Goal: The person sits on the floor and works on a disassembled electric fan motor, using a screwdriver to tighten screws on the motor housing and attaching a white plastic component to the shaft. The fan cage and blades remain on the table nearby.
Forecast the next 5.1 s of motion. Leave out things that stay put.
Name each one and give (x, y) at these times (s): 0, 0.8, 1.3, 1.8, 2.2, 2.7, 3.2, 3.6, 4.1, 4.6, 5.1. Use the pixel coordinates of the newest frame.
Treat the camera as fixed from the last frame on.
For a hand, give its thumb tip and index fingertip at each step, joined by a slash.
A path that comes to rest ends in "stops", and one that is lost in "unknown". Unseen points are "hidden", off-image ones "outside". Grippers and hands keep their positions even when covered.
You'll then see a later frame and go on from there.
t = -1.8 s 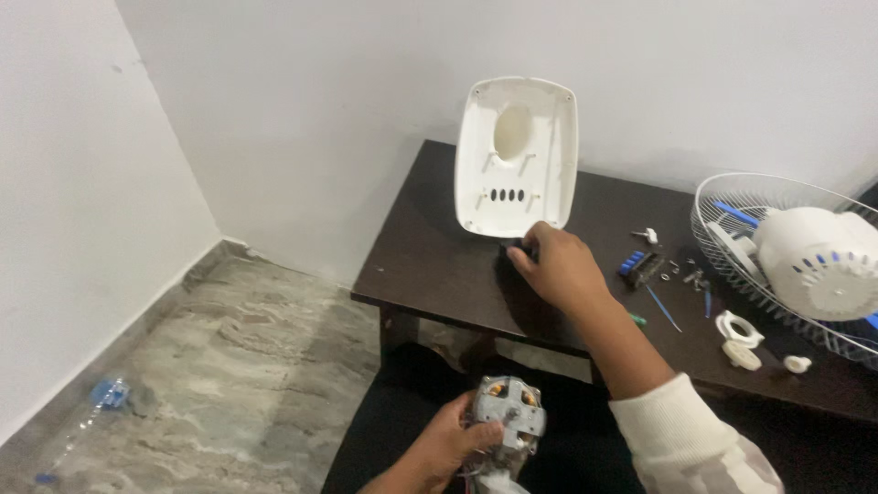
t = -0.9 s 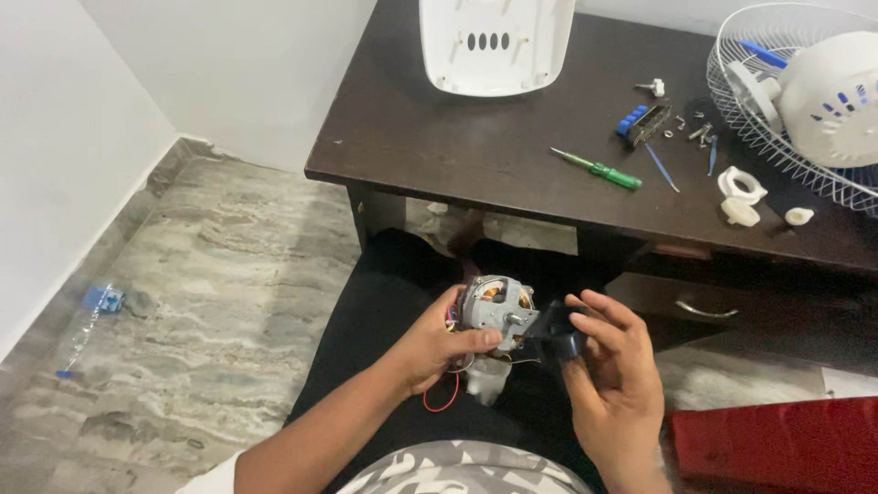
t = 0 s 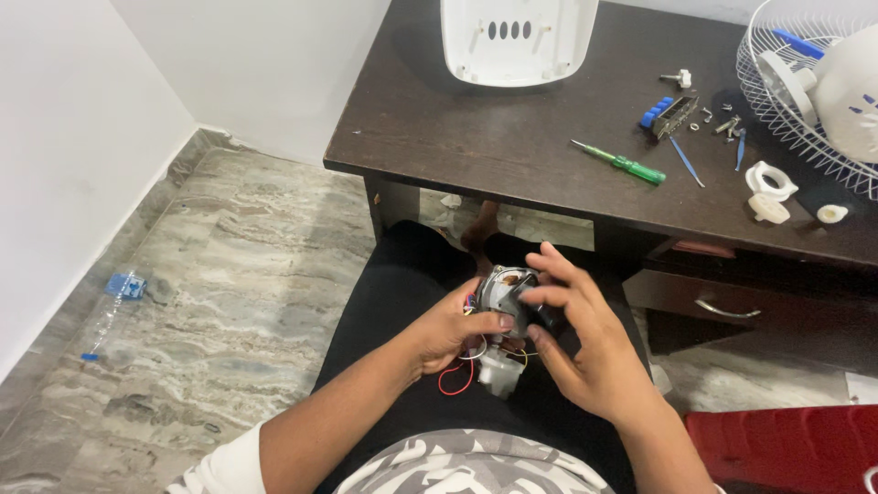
black plastic gearbox housing: (531, 309) (531, 309) (533, 318) (533, 322) (528, 329) (520, 284) (514, 270) (515, 271) (517, 273) (516, 279) (507, 300)
left hand: (509, 322)/(515, 290) (503, 329)/(509, 288) (508, 341)/(513, 289) (507, 331)/(512, 288) (503, 327)/(512, 292) (491, 280)/(504, 291) (484, 260)/(509, 285) (481, 259)/(510, 284) (482, 260)/(512, 285) (490, 274)/(508, 289) (482, 289)/(518, 287)
right hand: (533, 333)/(530, 297) (538, 331)/(552, 283) (540, 342)/(553, 295) (538, 344)/(552, 303) (535, 357)/(545, 311) (529, 313)/(541, 272) (523, 299)/(531, 258) (525, 295)/(534, 256) (526, 297)/(535, 257) (526, 303)/(534, 261) (559, 323)/(569, 268)

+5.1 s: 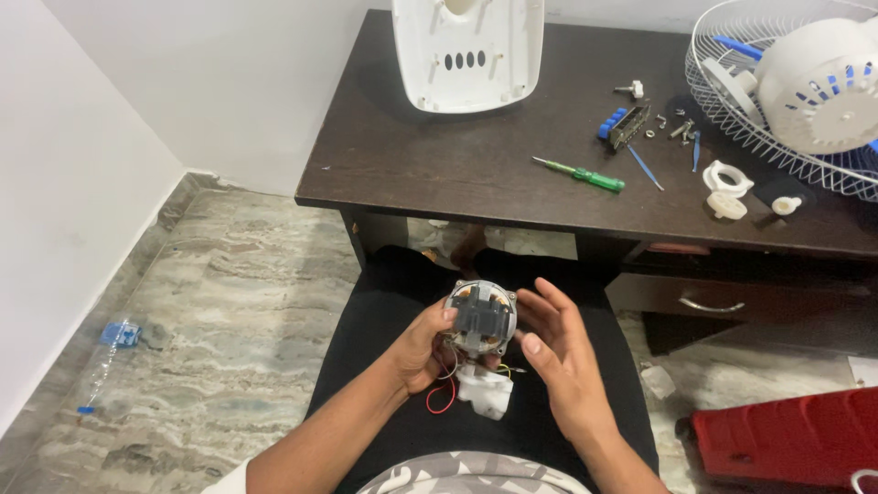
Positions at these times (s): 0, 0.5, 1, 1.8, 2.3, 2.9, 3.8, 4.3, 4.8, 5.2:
metal fan motor with wires: (480, 318) (487, 327) (482, 323) (496, 335) (495, 333) (493, 327) (494, 327) (489, 325) (487, 325) (487, 332)
black plastic gearbox housing: (480, 317) (485, 345) (480, 333) (507, 356) (514, 362) (508, 345) (508, 350) (509, 342) (494, 339) (489, 368)
left hand: (453, 308)/(492, 303) (454, 334)/(493, 302) (453, 320)/(487, 303) (478, 350)/(494, 307) (481, 361)/(494, 308) (479, 351)/(491, 307) (483, 365)/(486, 309) (499, 366)/(485, 310) (467, 341)/(487, 307) (473, 384)/(486, 306)
right hand: (527, 335)/(538, 280) (486, 385)/(528, 288) (484, 361)/(497, 312) (508, 375)/(515, 333) (516, 374)/(529, 332) (513, 383)/(534, 338) (510, 375)/(529, 341) (514, 366)/(525, 330) (497, 368)/(504, 326) (497, 400)/(500, 346)

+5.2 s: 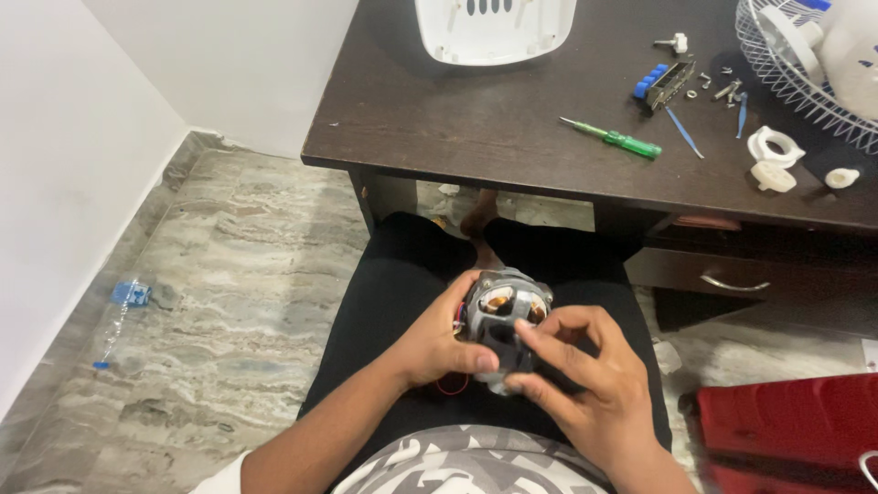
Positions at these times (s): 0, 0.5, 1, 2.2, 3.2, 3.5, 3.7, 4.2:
metal fan motor with wires: (506, 310) (513, 327) (508, 319) (491, 317) (490, 318) (491, 310) (481, 291) (455, 271)
black plastic gearbox housing: (508, 349) (520, 372) (508, 353) (489, 334) (492, 331) (489, 324) (482, 293) (458, 270)
left hand: (492, 366)/(504, 282) (495, 401)/(507, 286) (482, 371)/(502, 277) (452, 334)/(495, 290) (471, 328)/(502, 303) (468, 324)/(499, 291) (462, 290)/(492, 276) (448, 301)/(437, 257)
right hand: (515, 383)/(521, 326) (500, 420)/(541, 297) (504, 380)/(530, 289) (502, 358)/(506, 304) (500, 355)/(502, 307) (522, 347)/(539, 279) (589, 292)/(594, 271) (733, 183)/(739, 175)

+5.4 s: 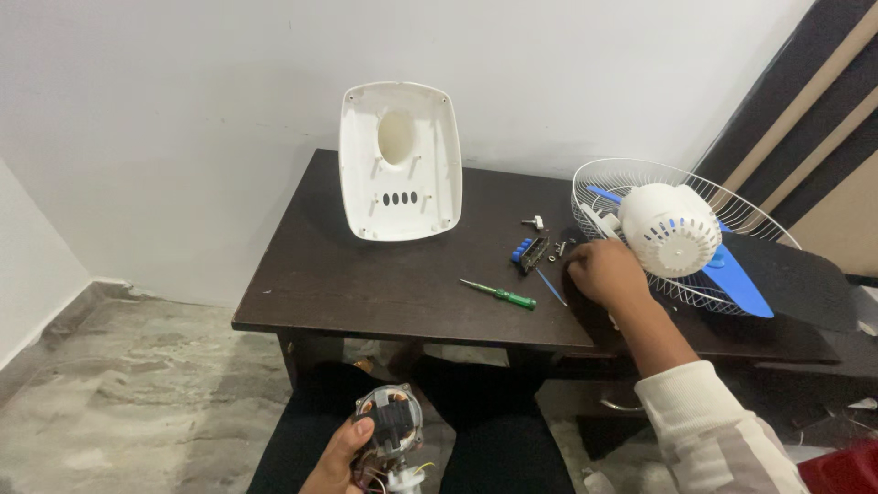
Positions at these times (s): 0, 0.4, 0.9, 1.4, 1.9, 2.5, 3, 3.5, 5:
black plastic gearbox housing: (391, 419) (394, 424) (402, 429) (398, 434) (400, 435) (403, 431) (404, 433) (402, 435) (396, 424)
left hand: (363, 415)/(397, 411) (372, 417)/(397, 408) (380, 433)/(400, 405) (378, 439)/(401, 410) (383, 437)/(400, 410) (389, 437)/(399, 413) (391, 437)/(404, 414) (389, 434)/(409, 411) (379, 424)/(396, 410)
right hand: (575, 264)/(574, 257) (572, 266)/(572, 257) (563, 288)/(559, 284) (428, 448)/(432, 437) (423, 452)/(425, 439) (420, 453)/(422, 437) (420, 456)/(431, 444) (425, 451)/(425, 437) (508, 304)/(517, 284)

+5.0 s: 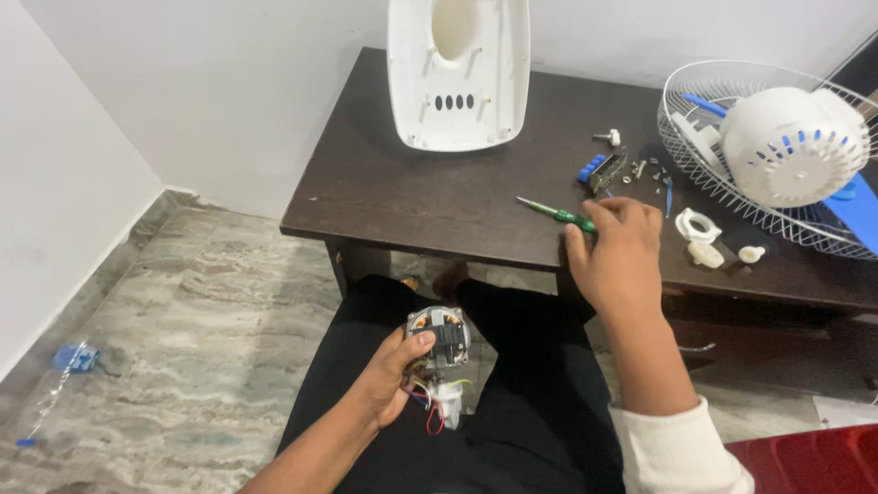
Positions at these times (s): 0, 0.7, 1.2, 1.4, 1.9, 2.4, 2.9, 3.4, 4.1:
black plastic gearbox housing: (446, 338) (454, 344) (454, 336) (455, 336) (457, 340) (456, 343) (458, 343) stops
green-handled screwdriver: (560, 214) (507, 350) (491, 352) (491, 353) (496, 352) (486, 350) (480, 357) (485, 356) (493, 356)
left hand: (430, 335)/(446, 325) (438, 339)/(458, 331) (439, 333)/(456, 328) (439, 334)/(456, 328) (442, 338)/(454, 328) (446, 342)/(459, 332) (445, 342)/(458, 332) (448, 343)/(461, 335) (454, 348)/(465, 337)
right hand: (575, 224)/(587, 202) (515, 353)/(517, 327) (493, 355)/(499, 332) (494, 355)/(499, 331) (487, 355)/(509, 327) (481, 356)/(467, 341) (475, 355)/(488, 329) (474, 350)/(480, 328) (474, 355)/(499, 336)

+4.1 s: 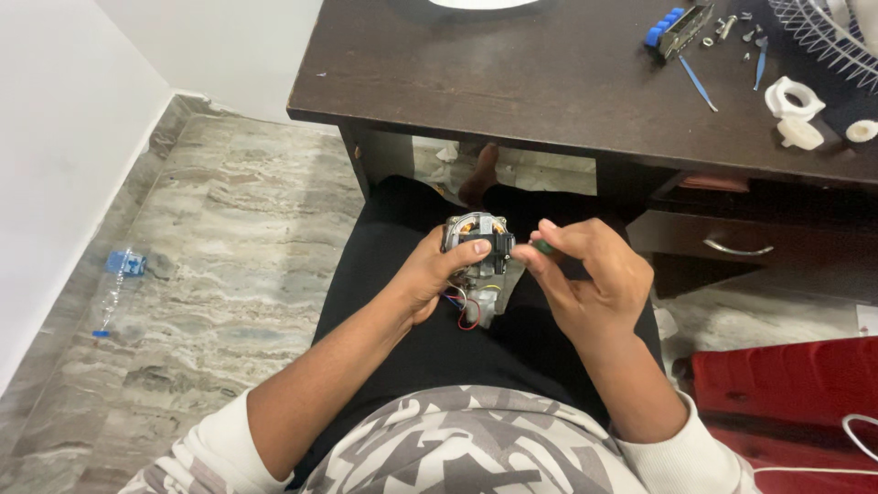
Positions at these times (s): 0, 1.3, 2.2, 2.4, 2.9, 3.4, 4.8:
metal fan motor with wires: (477, 248) (554, 280) (553, 278) (549, 276) (555, 278) (546, 268) (479, 8)
black plastic gearbox housing: (495, 246) (580, 260) (581, 263) (575, 261) (583, 265) (571, 281) (535, 15)
green-handled screwdriver: (535, 247) (628, 285) (633, 281) (620, 280) (619, 293) (668, 331) (592, 108)
left hand: (485, 245)/(496, 237) (564, 244)/(542, 269) (566, 249)/(532, 279) (567, 250)/(536, 281) (564, 253)/(536, 278) (561, 316)/(558, 257) (502, 56)/outside
right hand: (512, 248)/(542, 226) (628, 284)/(657, 258) (643, 274)/(649, 241) (635, 278)/(629, 246) (603, 291)/(619, 282) (672, 322)/(688, 309) (589, 111)/(587, 99)

